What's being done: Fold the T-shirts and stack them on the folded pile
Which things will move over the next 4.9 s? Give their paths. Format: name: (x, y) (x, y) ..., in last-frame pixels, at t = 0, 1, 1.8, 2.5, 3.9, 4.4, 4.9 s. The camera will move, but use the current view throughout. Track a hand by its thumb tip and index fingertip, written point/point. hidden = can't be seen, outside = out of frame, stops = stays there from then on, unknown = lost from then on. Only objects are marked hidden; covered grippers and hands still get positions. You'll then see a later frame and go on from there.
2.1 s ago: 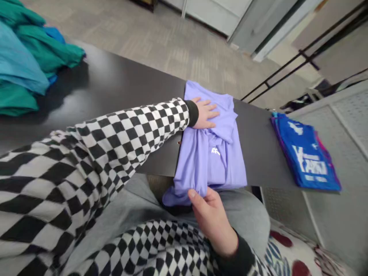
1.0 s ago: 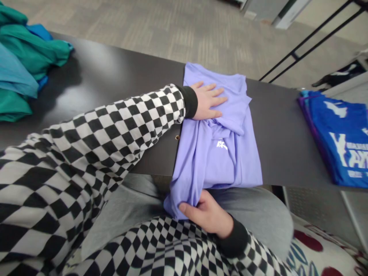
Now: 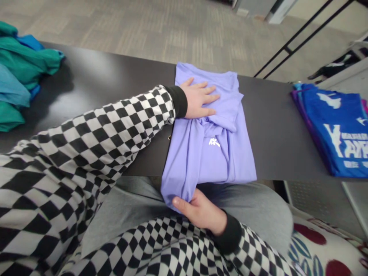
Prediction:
lavender T-shirt: (209, 132) (207, 130) (216, 137) (218, 139) (212, 175) (237, 159) (211, 131)
left hand: (214, 112)/(219, 96) (219, 106)/(224, 96) (198, 177)/(187, 179) (207, 197)/(202, 197) (178, 224)/(176, 201) (166, 221)/(193, 191) (196, 69)/(184, 82)
right hand: (173, 199)/(172, 203) (185, 182)/(184, 179) (233, 184)/(229, 184) (238, 186)/(232, 185) (252, 231)/(244, 213) (308, 221)/(301, 198) (254, 75)/(248, 85)

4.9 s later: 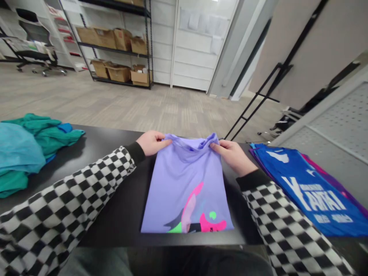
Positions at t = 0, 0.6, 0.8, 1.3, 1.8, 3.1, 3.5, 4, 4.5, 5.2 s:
lavender T-shirt: (187, 188) (187, 181) (187, 180) (187, 180) (188, 179) (187, 171) (186, 173) (186, 172) (186, 169) (185, 173)
left hand: (172, 143)/(165, 149) (167, 139)/(166, 137) (164, 142)/(164, 141) (164, 141)/(162, 142) (164, 138)/(164, 138) (165, 134)/(166, 131) (185, 153)/(183, 141) (184, 154)/(180, 138) (178, 147)/(173, 132) (165, 224)/(173, 189)
right hand: (210, 147)/(211, 150) (206, 144)/(207, 141) (205, 146)/(204, 142) (208, 146)/(209, 147) (207, 141)/(210, 141) (209, 139)/(207, 141) (190, 151)/(189, 141) (189, 153)/(194, 141) (199, 149)/(202, 139) (197, 219)/(196, 186)

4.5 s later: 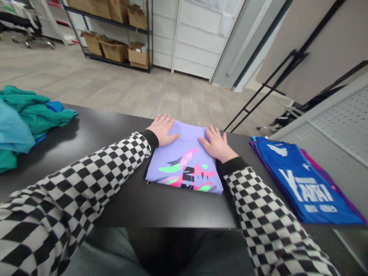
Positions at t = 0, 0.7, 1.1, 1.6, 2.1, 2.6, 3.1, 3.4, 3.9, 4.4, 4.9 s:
lavender T-shirt: (185, 157) (186, 161) (185, 191) outside (181, 192) (188, 169) (188, 166) (189, 166) (179, 168) (186, 169) (183, 181)
left hand: (179, 134)/(174, 119) (164, 208)/(172, 175) (135, 228)/(153, 221) (103, 247)/(123, 246) (163, 132)/(162, 136) (169, 120)/(165, 123) (160, 152)/(159, 147) (169, 167)/(162, 166) (152, 185)/(141, 172) (168, 168)/(176, 154) (172, 185)/(168, 168)
right hand: (200, 138)/(204, 128) (195, 205)/(196, 174) (218, 243)/(205, 229) outside (210, 149)/(212, 154) (207, 133)/(210, 135) (208, 134)/(209, 130) (208, 136)/(208, 132) (209, 137)/(207, 133) (221, 133)/(219, 129) (224, 133)/(222, 130)

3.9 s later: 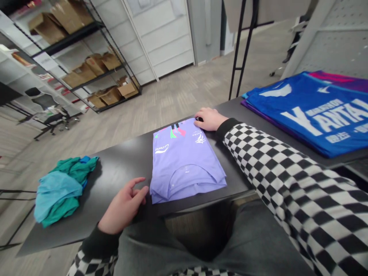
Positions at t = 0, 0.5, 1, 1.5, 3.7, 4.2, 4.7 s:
lavender T-shirt: (184, 161) (186, 160) (180, 171) (186, 167) (183, 176) (195, 227) hidden
left hand: (151, 184)/(147, 178) (168, 166)/(171, 151) (167, 178)/(163, 166) (202, 174)/(203, 149) (160, 216)/(176, 214) unknown
right hand: (194, 122)/(194, 119) (202, 113)/(201, 109) (205, 111)/(205, 108) (206, 111)/(205, 107) (232, 201)/(216, 194) (321, 234)/(294, 212) unknown

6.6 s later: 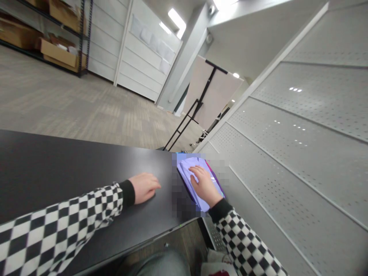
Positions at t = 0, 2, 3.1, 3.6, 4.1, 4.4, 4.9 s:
bright blue marathon T-shirt: hidden (59, 216) (72, 195) (100, 165) (99, 172) (96, 193) (95, 205)
left hand: (153, 190)/(159, 192) (45, 178)/(53, 166) outside outside outside (96, 180)/(101, 163) (99, 192)/(112, 180)
right hand: (192, 176)/(187, 170) (69, 189)/(67, 160) (132, 156)/(137, 142) (155, 141)/(150, 145) (121, 167)/(124, 168) (100, 205)/(81, 204) (118, 160)/(120, 164)

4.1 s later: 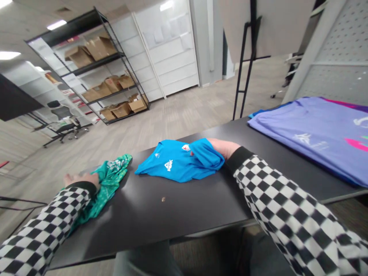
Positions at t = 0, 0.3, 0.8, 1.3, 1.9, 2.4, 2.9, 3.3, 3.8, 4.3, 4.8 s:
bright blue marathon T-shirt: (179, 160) (186, 176) (191, 185) (181, 185) (179, 183) (186, 178) (183, 171) (191, 178) (190, 178) (186, 179) (188, 174)
bunch of green and light blue T-shirts: (101, 188) (92, 193) stops
left hand: (116, 175)/(102, 177) (183, 168)/(181, 155) (188, 175)/(193, 165) (179, 161)/(183, 156) (178, 160)/(185, 157) (156, 144)/(157, 143) (149, 147)/(150, 138) (158, 152)/(160, 143) (161, 166)/(162, 166) (170, 169)/(172, 162) (154, 186)/(156, 166)
right hand: (193, 152)/(195, 152) (189, 184)/(177, 184) (189, 148)/(193, 151) (182, 157)/(183, 153) (192, 146)/(193, 138) (193, 144)/(194, 142) (209, 132)/(207, 129) (209, 136)/(214, 128) (219, 147)/(214, 147) (203, 154)/(198, 149) (227, 158)/(226, 148)

